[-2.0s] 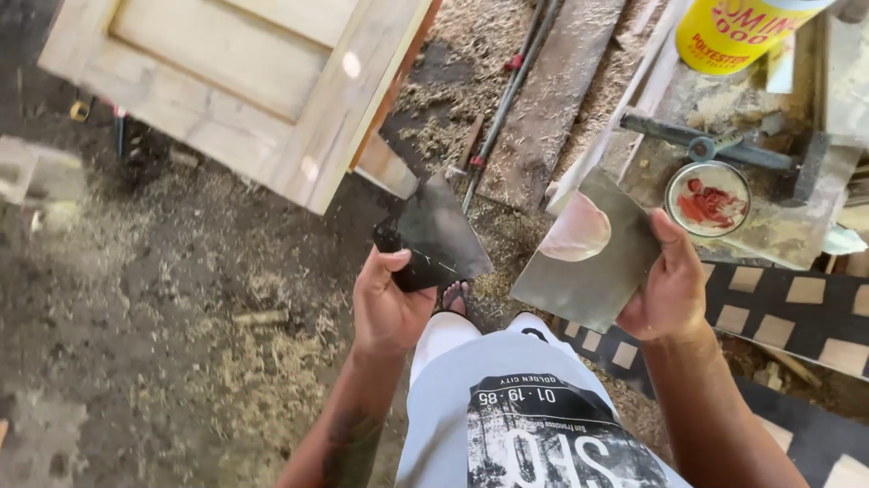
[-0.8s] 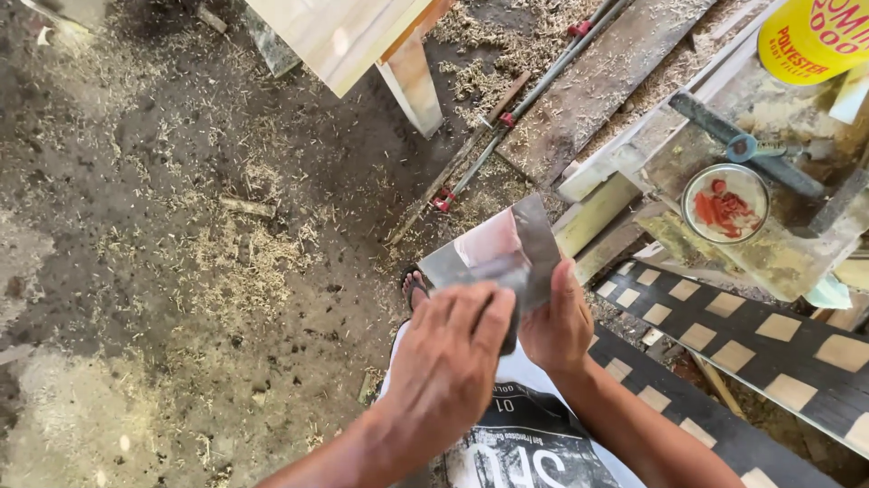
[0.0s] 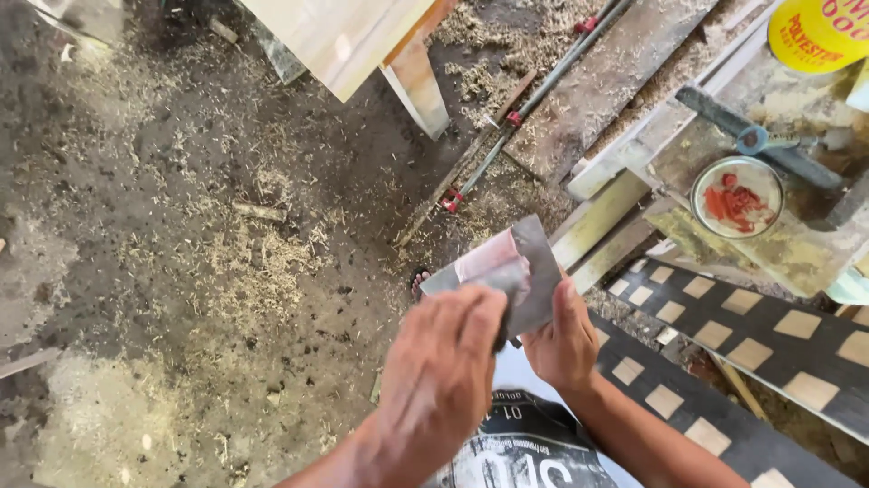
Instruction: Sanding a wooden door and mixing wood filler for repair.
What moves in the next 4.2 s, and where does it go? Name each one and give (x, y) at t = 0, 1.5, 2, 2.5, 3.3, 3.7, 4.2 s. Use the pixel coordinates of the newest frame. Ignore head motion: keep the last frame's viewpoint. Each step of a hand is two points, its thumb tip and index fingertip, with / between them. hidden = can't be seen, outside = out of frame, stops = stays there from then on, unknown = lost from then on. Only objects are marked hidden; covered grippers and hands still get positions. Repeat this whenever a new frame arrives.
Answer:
small dark metal scraper: (497, 287) (490, 311) (493, 303) (401, 280) (337, 226) (325, 234) (177, 199)
metal plate with pink filler: (502, 268) (500, 289) (519, 276) (518, 282) (427, 255) (370, 226) (324, 234)
left hand: (494, 329)/(500, 287) (443, 339)/(481, 289) (477, 352)/(498, 339) (404, 317)/(402, 296) (319, 227)/(325, 200) (313, 239)/(317, 213) (166, 225)/(168, 195)
right hand: (572, 280)/(527, 245) (565, 255)/(513, 251) (558, 226)/(496, 239) (565, 213)/(516, 229) (421, 197)/(436, 223) (352, 180)/(378, 190) (312, 187)/(314, 207)

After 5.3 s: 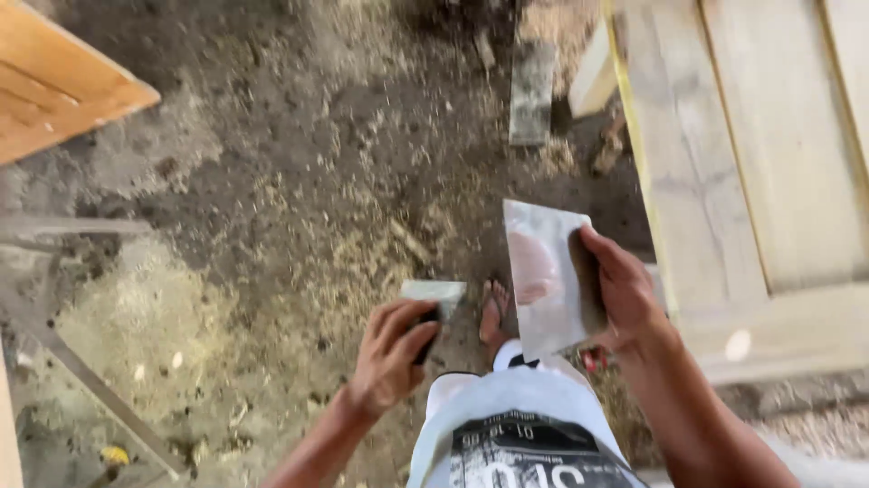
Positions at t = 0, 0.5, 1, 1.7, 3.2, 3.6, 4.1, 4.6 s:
small dark metal scraper: (432, 305) (360, 167) outside outside outside outside outside outside
metal plate with pink filler: (551, 278) (601, 140) outside outside outside outside outside outside
left hand: (437, 333)/(434, 323) (336, 167)/(346, 150) outside outside outside outside outside outside
right hand: (586, 229)/(551, 237) (671, 104)/(626, 98) outside outside outside outside outside outside

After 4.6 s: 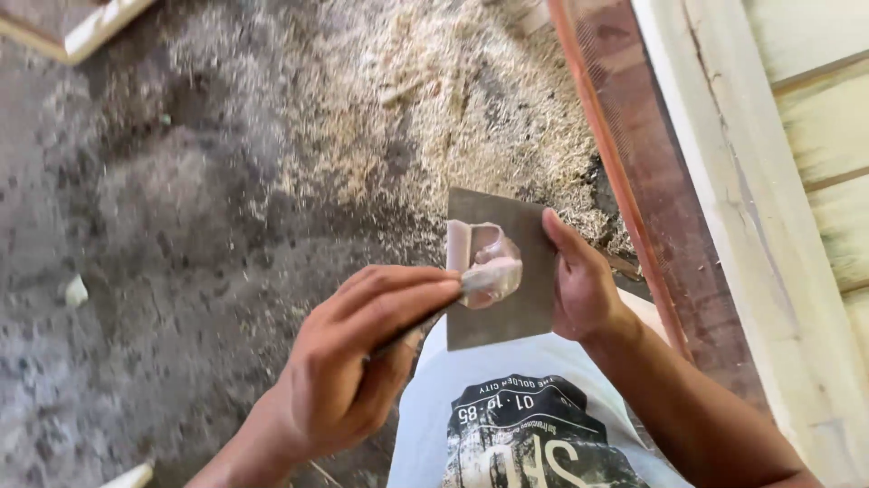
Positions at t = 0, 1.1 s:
small dark metal scraper: (432, 310) (544, 142)
metal plate with pink filler: (500, 268) (624, 242)
left hand: (411, 316)/(443, 271) (524, 120)/(542, 93)
right hand: (553, 214)/(493, 222) (701, 186)/(634, 196)

